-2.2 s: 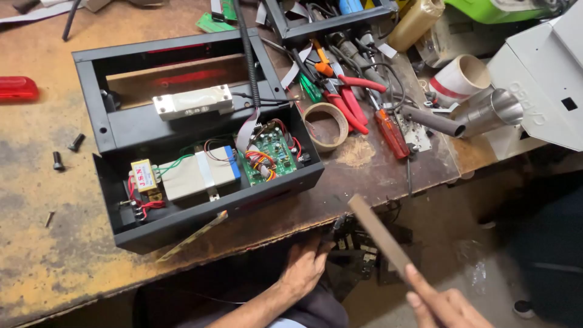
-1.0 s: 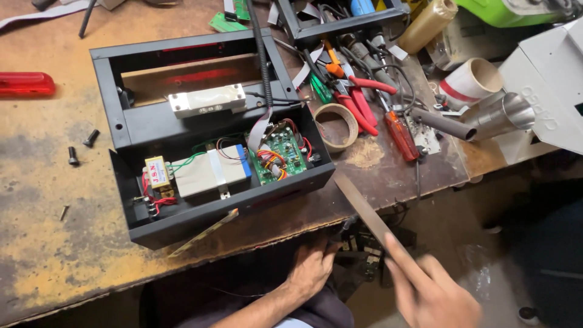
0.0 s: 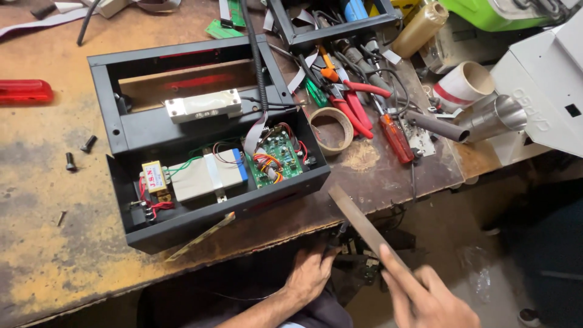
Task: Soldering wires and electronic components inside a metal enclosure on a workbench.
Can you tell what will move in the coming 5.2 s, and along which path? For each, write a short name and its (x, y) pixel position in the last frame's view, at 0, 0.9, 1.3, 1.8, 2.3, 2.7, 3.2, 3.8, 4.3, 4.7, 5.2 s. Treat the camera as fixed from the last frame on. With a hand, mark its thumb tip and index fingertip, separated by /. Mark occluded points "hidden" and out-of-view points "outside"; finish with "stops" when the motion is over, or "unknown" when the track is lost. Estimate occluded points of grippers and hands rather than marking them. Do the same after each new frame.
flat metal file: (376, 242) (404, 244) (392, 210) (371, 211) (373, 224) (416, 204) (391, 146) (397, 161) stops
blue soldering iron: (332, 244) (331, 240) (333, 239) (331, 241) (335, 244) (331, 240) (340, 240) (381, 238) (395, 236) (381, 233) (376, 233)
left hand: (336, 251)/(332, 238) (336, 249)/(330, 237) (335, 249)/(331, 239) (332, 249)/(333, 242) (340, 252)/(336, 251) (334, 247)/(330, 236) (342, 249)/(342, 250) (395, 246)/(390, 253) (329, 229)/(330, 221) (342, 208)/(340, 200) (348, 204)/(345, 201)
right hand: (391, 281)/(391, 252) (428, 287)/(426, 257) (401, 242)/(406, 212) (382, 240)/(381, 211) (381, 251)/(381, 220) (423, 241)/(436, 216) (412, 162)/(421, 148) (404, 253)/(377, 244) (420, 242)/(412, 245) (398, 234)/(389, 235) (389, 232)/(383, 233)

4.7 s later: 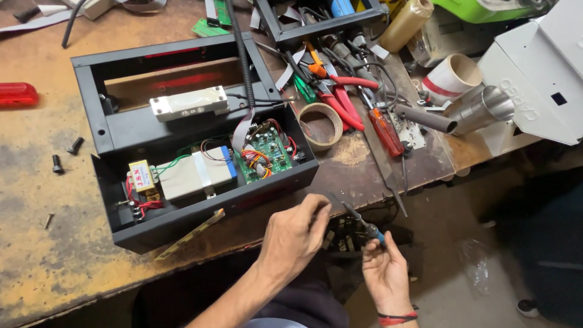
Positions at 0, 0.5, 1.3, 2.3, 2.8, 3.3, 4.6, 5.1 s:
blue soldering iron: (374, 233) (369, 233) (366, 233) (364, 233) (364, 233) (398, 230) (386, 170) (351, 160)
left hand: (327, 210)/(325, 202) (333, 206)/(331, 203) (333, 205)/(331, 200) (335, 206)/(333, 201) (336, 209)/(335, 202) (329, 219)/(328, 204) (250, 150)/(256, 150) (252, 148)/(255, 147)
right hand: (391, 234)/(382, 235) (383, 232)/(376, 233) (378, 233)/(372, 234) (377, 232)/(370, 233) (375, 233)/(370, 234) (417, 238)/(407, 238) (433, 158)/(459, 163) (377, 143)/(407, 148)

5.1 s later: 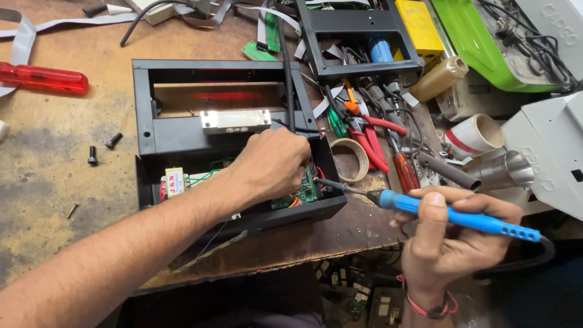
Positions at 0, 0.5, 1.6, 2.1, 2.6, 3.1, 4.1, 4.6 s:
blue soldering iron: (405, 203) (399, 201) (392, 199) (418, 201) (403, 197) (400, 198) (414, 200) (461, 223)
right hand: (439, 193)/(466, 203) (427, 191)/(453, 202) (417, 184)/(442, 197) (455, 184)/(482, 192) (434, 180)/(461, 190) (430, 180)/(456, 189) (447, 179)/(473, 187) (505, 224)/(529, 233)

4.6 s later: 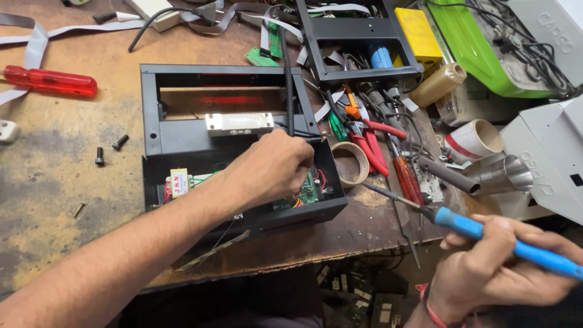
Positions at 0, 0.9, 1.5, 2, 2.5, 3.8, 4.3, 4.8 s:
blue soldering iron: (460, 223) (391, 190) (395, 189) (394, 190) (474, 237) (383, 106) (495, 170) (544, 251)
left hand: (299, 169)/(304, 169) (297, 171)/(297, 170) (298, 172)/(295, 171) (297, 173)/(297, 172) (292, 185)/(291, 177) unknown
right hand: (503, 224)/(526, 232) (416, 179)/(434, 191) (419, 177)/(440, 190) (418, 175)/(438, 189) (509, 226)/(539, 239) (337, 153)/(339, 138) (496, 191)/(514, 179) (572, 280)/(549, 251)

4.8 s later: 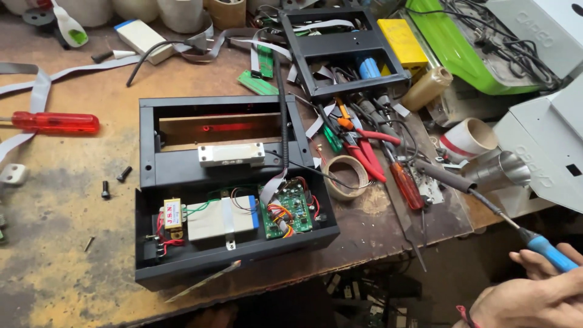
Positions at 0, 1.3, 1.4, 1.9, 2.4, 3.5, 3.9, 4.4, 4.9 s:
blue soldering iron: (545, 248) (491, 203) stops
red-handled wire cutters: (363, 144) (363, 144) (363, 144) (363, 144) (363, 144) (364, 144) (369, 137) (413, 124) (332, 179)
long black corrugated sleeve: hidden (314, 112) (314, 112) (330, 66) (218, 229) (221, 202) (208, 204) (227, 199) (241, 178)
left hand: (232, 315)/(229, 302) (233, 322)/(233, 310) (230, 321)/(229, 313) (231, 320)/(231, 303) (238, 240)/(251, 211) (248, 184)/(264, 178) (225, 178)/(245, 170) (247, 179)/(266, 176) (269, 154)/(282, 153)
right hand: (579, 276)/(555, 247) (329, 135)/(334, 117) (323, 128)/(326, 118) (388, 60)/(382, 53) (333, 241)/(322, 225) (376, 160)/(371, 132) (382, 138)/(380, 124) (407, 114)/(410, 126) (321, 185)/(320, 161)

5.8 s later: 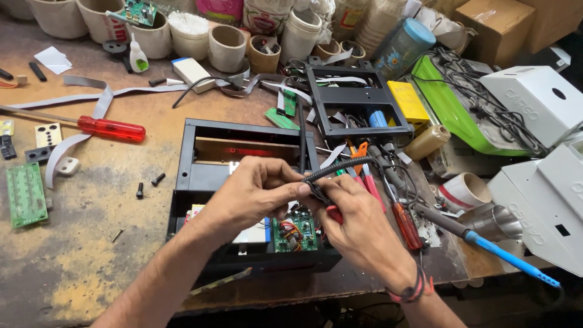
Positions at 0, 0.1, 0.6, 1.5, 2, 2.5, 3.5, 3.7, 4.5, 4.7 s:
red-handled wire cutters: (326, 201) (327, 199) (357, 184) (391, 183) (368, 176) (381, 178) stops
long black corrugated sleeve: (278, 198) (277, 194) (231, 234) (244, 100) (236, 118) stops
short black corrugated sleeve piece: hidden hidden (337, 151) (359, 169) (306, 143) (292, 157) (292, 162) (281, 162) (264, 154) (270, 158)
thin black load cell cable: (330, 200) (330, 200) (330, 200) (330, 200) (330, 200) (333, 201) (320, 171) (314, 172) (295, 188) (293, 185)
left hand: (306, 189)/(306, 192) (306, 186)/(303, 191) (311, 179)/(314, 193) (307, 120)/(307, 100) (315, 145)/(316, 158) (294, 163)/(297, 169) (321, 163)/(328, 147) (317, 159)/(326, 156) (265, 150)/(270, 144) (269, 155)/(276, 149)
right hand: (316, 208)/(312, 184) (320, 203)/(316, 178) (333, 190)/(326, 183) (362, 182)/(361, 168) (345, 175)/(354, 155) (340, 201)/(326, 199) (317, 174)/(315, 164) (313, 171)/(320, 163) (302, 196)/(300, 191) (297, 192)/(297, 187)

